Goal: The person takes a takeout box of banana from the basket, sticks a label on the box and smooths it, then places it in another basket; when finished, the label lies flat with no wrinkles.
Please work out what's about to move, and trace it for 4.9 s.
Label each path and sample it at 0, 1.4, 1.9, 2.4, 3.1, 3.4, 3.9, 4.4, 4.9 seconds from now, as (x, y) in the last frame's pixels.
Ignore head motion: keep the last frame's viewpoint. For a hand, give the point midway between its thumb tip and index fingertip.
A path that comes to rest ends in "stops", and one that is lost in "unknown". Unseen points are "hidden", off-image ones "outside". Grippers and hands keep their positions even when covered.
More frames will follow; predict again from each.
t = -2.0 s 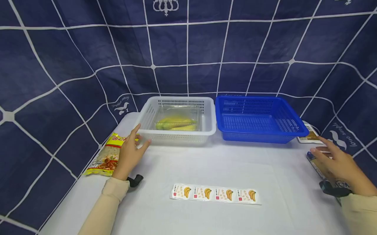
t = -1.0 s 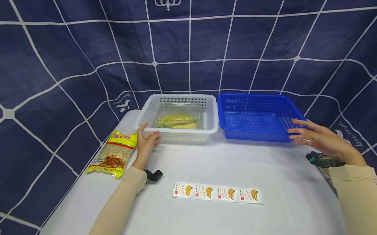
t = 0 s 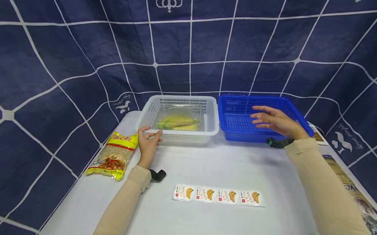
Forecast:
clear plastic box of bananas: (180, 118) (180, 118) (180, 118) (180, 118) (180, 118) (180, 118) (179, 117) (180, 114) (183, 107)
right hand: (256, 112) (218, 103) (208, 102) (199, 104) (194, 110) (193, 112) (192, 110) (194, 105) (200, 98)

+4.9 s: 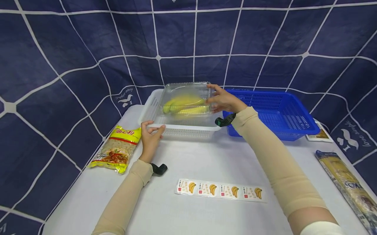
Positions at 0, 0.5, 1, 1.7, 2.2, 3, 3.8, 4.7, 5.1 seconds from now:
clear plastic box of bananas: (187, 102) (198, 97) (210, 100) (227, 112) (238, 124) (252, 148) (245, 155) (240, 154) (240, 154)
right hand: (204, 93) (220, 91) (234, 93) (254, 106) (266, 120) (284, 145) (270, 152) (266, 149) (270, 147)

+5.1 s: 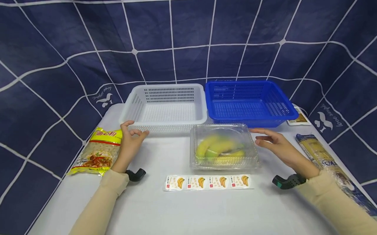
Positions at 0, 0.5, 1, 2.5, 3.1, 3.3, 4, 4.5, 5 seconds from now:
banana label sticker: (175, 182) (175, 182) (175, 182) (183, 184) (185, 183) (186, 183) (187, 181) (188, 180) (192, 178)
left hand: (136, 127) (158, 160) (160, 190) (174, 188) (181, 189) (181, 188) (183, 183) (184, 183) (174, 186)
right hand: (252, 137) (248, 144) (224, 174) (180, 190) (183, 191) (184, 190) (187, 186) (184, 187) (194, 184)

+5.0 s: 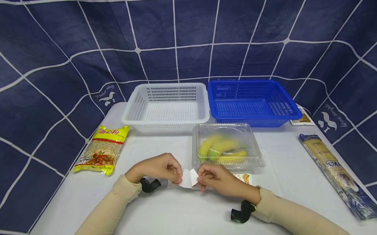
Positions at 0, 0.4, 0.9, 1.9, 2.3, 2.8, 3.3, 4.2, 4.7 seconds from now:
banana label sticker: (194, 177) (205, 170) (214, 161) (234, 141) (234, 140) (236, 134) (229, 136) (226, 137) (225, 138)
left hand: (176, 185) (171, 185) (166, 185) (187, 137) (191, 136) (193, 135) (193, 135) (195, 137) (196, 138)
right hand: (196, 184) (212, 173) (226, 164) (236, 138) (235, 142) (238, 139) (234, 132) (230, 137) (227, 135)

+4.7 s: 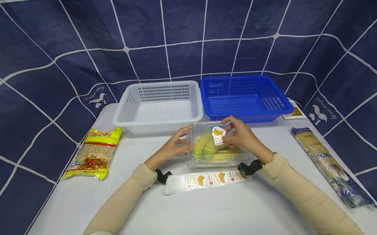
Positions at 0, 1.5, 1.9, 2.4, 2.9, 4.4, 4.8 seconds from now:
right hand: (221, 133) (224, 133) (241, 126) (275, 114) (294, 112) (288, 107) (287, 107)

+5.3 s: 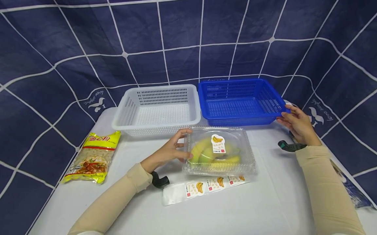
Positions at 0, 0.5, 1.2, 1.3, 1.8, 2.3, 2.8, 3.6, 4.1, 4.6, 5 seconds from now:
clear plastic box of bananas: (219, 151) (222, 147) (224, 116) (224, 113) (229, 102) (234, 93) (235, 85) (241, 86) (242, 90) (241, 96) (242, 99)
banana label sticker: (218, 144) (220, 138) (219, 108) (220, 105) (225, 94) (229, 84) (231, 76) (238, 76) (240, 81) (240, 87) (242, 91)
left hand: (190, 144) (190, 139) (185, 111) (185, 108) (192, 95) (199, 85) (203, 76) (215, 74) (221, 76) (223, 81) (226, 85)

